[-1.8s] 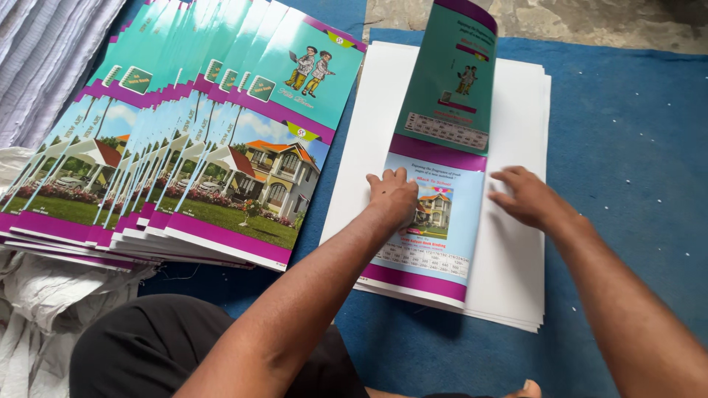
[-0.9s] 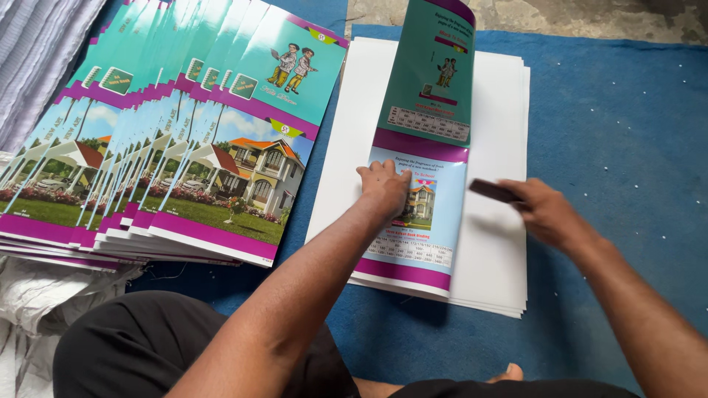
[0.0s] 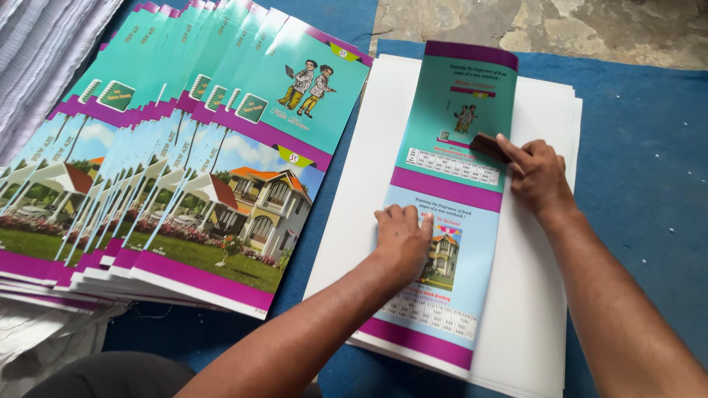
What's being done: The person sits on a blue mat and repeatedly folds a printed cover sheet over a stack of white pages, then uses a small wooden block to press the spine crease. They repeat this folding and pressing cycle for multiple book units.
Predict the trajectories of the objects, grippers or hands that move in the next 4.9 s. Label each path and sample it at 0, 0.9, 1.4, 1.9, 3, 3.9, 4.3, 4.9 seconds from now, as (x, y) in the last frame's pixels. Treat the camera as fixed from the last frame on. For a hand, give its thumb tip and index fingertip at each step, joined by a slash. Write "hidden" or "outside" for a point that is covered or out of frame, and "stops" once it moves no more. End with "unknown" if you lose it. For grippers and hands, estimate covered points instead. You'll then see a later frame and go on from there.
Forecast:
printed teal and purple cover sheet: (447, 190) (443, 190) (445, 189) (444, 186) (440, 179) (443, 172) (435, 149) (368, 146)
small dark wooden block: (493, 148) (505, 84) (493, 162) (486, 258) (513, 379) (655, 355) (670, 370) (695, 392)
left hand: (417, 248)/(428, 212) (408, 256)/(423, 209) (419, 238)/(430, 212) (411, 252)/(430, 216) (427, 252)/(422, 212) (484, 272)/(468, 232) (460, 235)/(441, 231) (331, 179)/(320, 185)
right hand: (513, 167)/(497, 142) (517, 107)/(515, 80) (507, 176)/(495, 150) (497, 263)/(476, 238) (527, 360)/(496, 343) (611, 297)/(625, 267) (544, 278)/(576, 260) (535, 278)/(570, 274)

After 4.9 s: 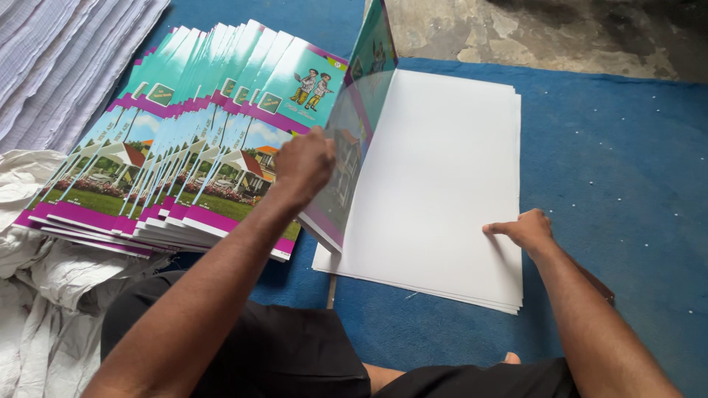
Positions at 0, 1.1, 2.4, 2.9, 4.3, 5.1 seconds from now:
printed teal and purple cover sheet: (352, 127) (279, 132) stops
printed teal and purple cover sheet: (431, 186) (440, 180) (445, 184) (430, 181) (431, 153) (426, 156)
left hand: (327, 137)/(317, 147) (204, 167)/(190, 142) (364, 201)/(353, 184) (375, 201)/(364, 196) (383, 199)/(359, 181) (371, 194)/(364, 181)
right hand: (484, 230)/(512, 229) (525, 209)/(527, 211) (529, 196)/(542, 184) (478, 175)/(478, 158) (407, 181)/(434, 147) (401, 185)/(427, 154)

